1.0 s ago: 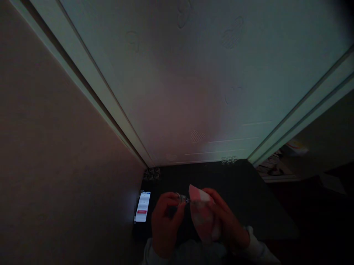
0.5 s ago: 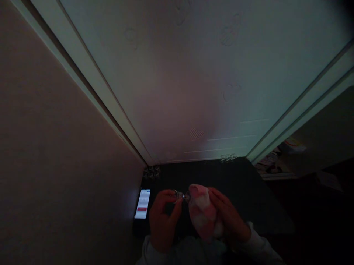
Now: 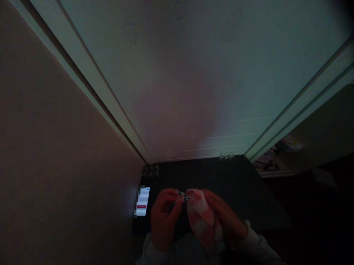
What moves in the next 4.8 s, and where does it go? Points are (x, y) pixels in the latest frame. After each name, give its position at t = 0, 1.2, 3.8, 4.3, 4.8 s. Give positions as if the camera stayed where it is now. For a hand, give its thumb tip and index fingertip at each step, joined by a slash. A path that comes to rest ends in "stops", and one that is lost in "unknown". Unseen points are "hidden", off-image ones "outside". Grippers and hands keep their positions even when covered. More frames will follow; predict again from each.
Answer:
small clear stemmed glass: (182, 197) (187, 199) (196, 186) (200, 190) (202, 196)
pink and white striped cloth: (201, 216) (197, 216) (193, 206) (196, 202) (195, 205)
left hand: (180, 199)/(179, 204) (186, 207)/(186, 209) unknown
right hand: (205, 193)/(196, 195) (193, 208)/(189, 205) (196, 195)/(193, 192) (198, 194)/(194, 196) (195, 197)/(191, 191)

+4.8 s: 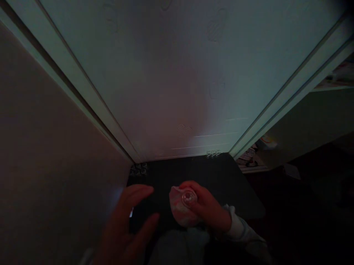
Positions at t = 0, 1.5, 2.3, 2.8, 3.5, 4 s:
small clear stemmed glass: (189, 197) (186, 214) (183, 208) (179, 209) (183, 220) hidden
pink and white striped cloth: (181, 206) (181, 203) (191, 205) (190, 197) (198, 216) (188, 212)
left hand: (163, 220)/(157, 194) (189, 234)/(190, 222) (183, 212)/(187, 196) (184, 211)/(182, 203) (192, 224)/(196, 214) (174, 204)/(175, 199)
right hand: (182, 198)/(178, 192) (189, 206)/(185, 209) (191, 187)/(187, 196) (206, 182)/(194, 188) (192, 217)/(193, 212) (190, 206)/(188, 204)

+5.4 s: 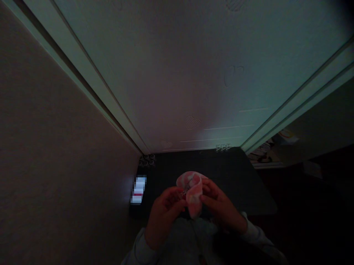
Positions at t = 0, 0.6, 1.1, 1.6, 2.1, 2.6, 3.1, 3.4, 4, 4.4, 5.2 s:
small clear stemmed glass: (183, 194) hidden hidden hidden hidden hidden hidden hidden hidden (181, 176) (184, 179)
pink and white striped cloth: (192, 191) (196, 193) (194, 191) (195, 192) (195, 190) (198, 192) (199, 193) (197, 189) (196, 181) (192, 170) (193, 177)
left hand: (187, 202)/(184, 193) (187, 212)/(199, 200) (193, 213)/(203, 204) (195, 215)/(196, 213) (195, 216)/(192, 211) (193, 209)/(194, 210) (185, 205)/(189, 207) (185, 203)/(184, 193) (182, 193)/(187, 184) (176, 176)/(179, 172) (179, 186)/(186, 182)
right hand: (199, 196)/(195, 184) (200, 197)/(197, 193) (198, 192)/(196, 194) (198, 182)/(195, 192) (191, 188)/(193, 193) (205, 179)/(199, 195) (194, 192)/(193, 191) (194, 188)/(190, 189) (191, 183)/(190, 179) (187, 177)/(189, 179) (189, 185)/(190, 184)

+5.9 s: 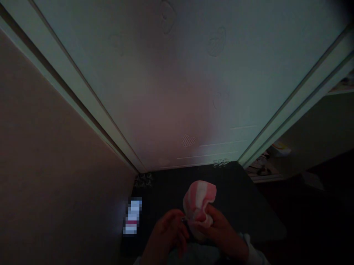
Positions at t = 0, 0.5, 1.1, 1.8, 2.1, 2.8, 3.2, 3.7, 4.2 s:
small clear stemmed glass: (185, 219) (185, 221) (183, 210) (182, 206) (184, 209) (182, 218) (181, 222) (184, 227) (182, 231)
pink and white striped cloth: (199, 206) (198, 210) (194, 200) (196, 200) (196, 205) (197, 208) (196, 209) (198, 218) (193, 213)
left hand: (181, 215)/(185, 216) (183, 228)/(186, 218) (181, 219)/(185, 208) (175, 203)/(181, 202) (182, 217)/(183, 204) (179, 225)/(179, 211) (182, 232)/(182, 216) (182, 237)/(182, 219) (183, 238)/(186, 229)
right hand: (193, 224)/(197, 222) (193, 216)/(192, 217) (188, 206)/(189, 208) (188, 209)/(192, 214) (191, 211)/(193, 213) (192, 219)/(195, 226) (191, 223)/(191, 222) (195, 224)/(195, 226) (187, 220)/(188, 218)

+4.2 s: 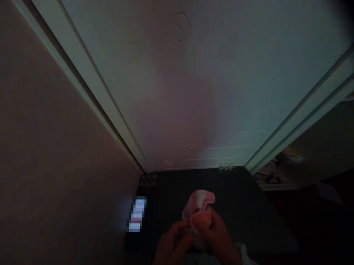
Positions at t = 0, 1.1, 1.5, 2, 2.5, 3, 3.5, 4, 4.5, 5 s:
small clear stemmed glass: (188, 229) (185, 199) (180, 198) (182, 213) (183, 216) (189, 214) (190, 205) (189, 200) (190, 203) (188, 202)
pink and white striped cloth: (199, 213) (191, 187) (190, 189) (199, 201) (198, 212) (203, 205) (202, 197) (200, 196) (200, 198) (200, 199)
left hand: (189, 236)/(192, 229) (188, 206)/(184, 201) (182, 203)/(180, 198) (180, 210)/(175, 196) (183, 223)/(181, 215) (184, 224)/(185, 207) (183, 212)/(187, 198) (182, 209)/(186, 197) (182, 211)/(187, 202) (184, 209)/(187, 200)
right hand: (193, 218)/(193, 217) (194, 182)/(195, 199) (190, 196)/(189, 200) (195, 217)/(198, 228) (201, 226)/(196, 222) (202, 227)/(201, 233) (199, 214)/(198, 222) (199, 209)/(195, 215) (197, 210)/(204, 218) (197, 208)/(201, 211)

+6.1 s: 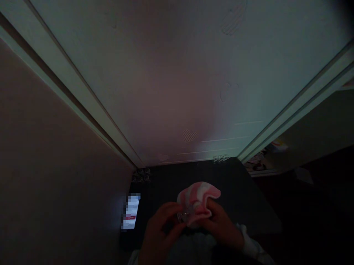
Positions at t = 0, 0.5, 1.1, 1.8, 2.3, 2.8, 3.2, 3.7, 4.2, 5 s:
small clear stemmed glass: (184, 215) (187, 219) (191, 228) (202, 237) (199, 233) (192, 227) (187, 222) (185, 217) (183, 213) (188, 208)
pink and white striped cloth: (197, 202) (200, 205) (204, 214) (208, 220) (206, 213) (199, 210) (197, 203) (198, 205) (195, 199) (200, 200)
left hand: (183, 223)/(184, 211) (188, 228)/(186, 219) (192, 243)/(192, 227) (194, 259)/(201, 242) (196, 251)/(200, 242) unknown
right hand: (194, 219)/(196, 216) (199, 219)/(204, 223) (207, 229)/(205, 232) (214, 249)/(214, 240) (205, 237)/(202, 224) (196, 230)/(195, 229) (191, 221)/(194, 215) (203, 204)/(194, 208) (192, 209)/(192, 205) (203, 202)/(196, 207)

